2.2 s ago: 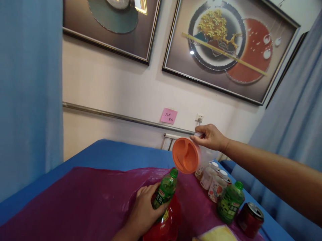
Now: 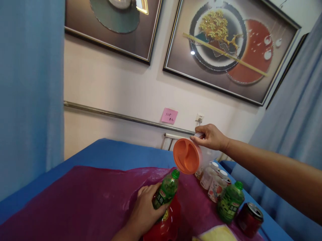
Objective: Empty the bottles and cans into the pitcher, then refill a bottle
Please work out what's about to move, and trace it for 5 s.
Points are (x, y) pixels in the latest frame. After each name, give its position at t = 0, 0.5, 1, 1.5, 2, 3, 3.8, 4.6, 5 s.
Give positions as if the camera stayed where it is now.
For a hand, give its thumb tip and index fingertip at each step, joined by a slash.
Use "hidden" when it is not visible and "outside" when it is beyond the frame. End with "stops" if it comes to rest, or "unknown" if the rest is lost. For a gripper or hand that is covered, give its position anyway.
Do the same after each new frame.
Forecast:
right hand: (191, 139)/(204, 139) (191, 139)/(204, 139) (190, 139)/(203, 139) (190, 139)/(203, 139) (189, 139)/(202, 139) (189, 139)/(202, 139) (187, 140)/(200, 139) (185, 140)/(197, 138) (183, 142)/(196, 139)

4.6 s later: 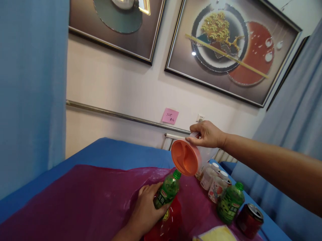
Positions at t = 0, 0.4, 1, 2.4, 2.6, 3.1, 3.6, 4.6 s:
clear plastic pitcher: (202, 153) (201, 152) (197, 152) (188, 170) (192, 171) stops
orange pitcher lid: (185, 158) (184, 159) (183, 161) (189, 152) (195, 156) stops
green plastic tea bottle: (168, 191) (168, 191) (168, 191) (165, 187) (165, 187) (168, 189) (187, 198) (250, 214)
left hand: (166, 204)/(167, 185) (167, 203)/(167, 185) (168, 203)/(167, 186) (165, 195)/(160, 179) (166, 194)/(160, 178) (167, 198)/(162, 180) (172, 211)/(171, 187) (163, 187)/(160, 176)
right hand: (187, 140)/(199, 138) (185, 142)/(198, 139) (183, 145)/(194, 142) (204, 159)/(202, 168) (205, 167)/(201, 174) (204, 188)/(207, 175) (186, 207)/(193, 184) (245, 209)/(257, 208)

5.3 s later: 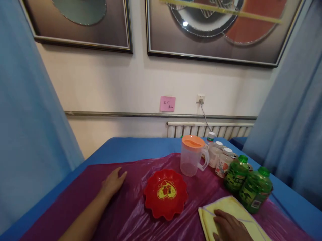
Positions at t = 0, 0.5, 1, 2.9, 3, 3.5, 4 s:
left hand: (127, 172)/(124, 169) (119, 170)/(114, 164) (120, 164)/(113, 158) unknown
right hand: (216, 233)/(211, 221) (209, 226)/(202, 212) unknown

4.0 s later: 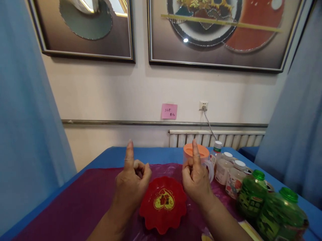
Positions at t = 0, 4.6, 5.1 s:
clear plastic pitcher: (189, 164) (221, 194) (216, 194)
orange pitcher lid: (196, 151) (211, 161) (203, 162)
right hand: (189, 168)/(196, 142) (232, 180)/(229, 191) (227, 180)/(225, 192)

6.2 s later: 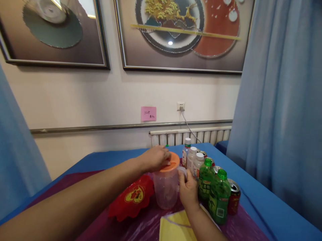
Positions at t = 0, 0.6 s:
left hand: (169, 164)/(167, 165) (171, 158)/(170, 155)

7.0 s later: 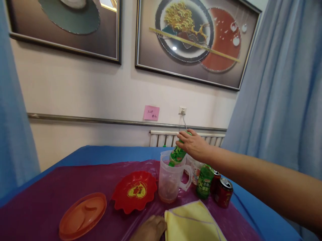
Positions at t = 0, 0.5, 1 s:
green plastic tea bottle: (180, 151) (182, 150) (183, 175)
right hand: (181, 145)/(179, 144) (189, 144)/(185, 143) (187, 189)/(186, 170)

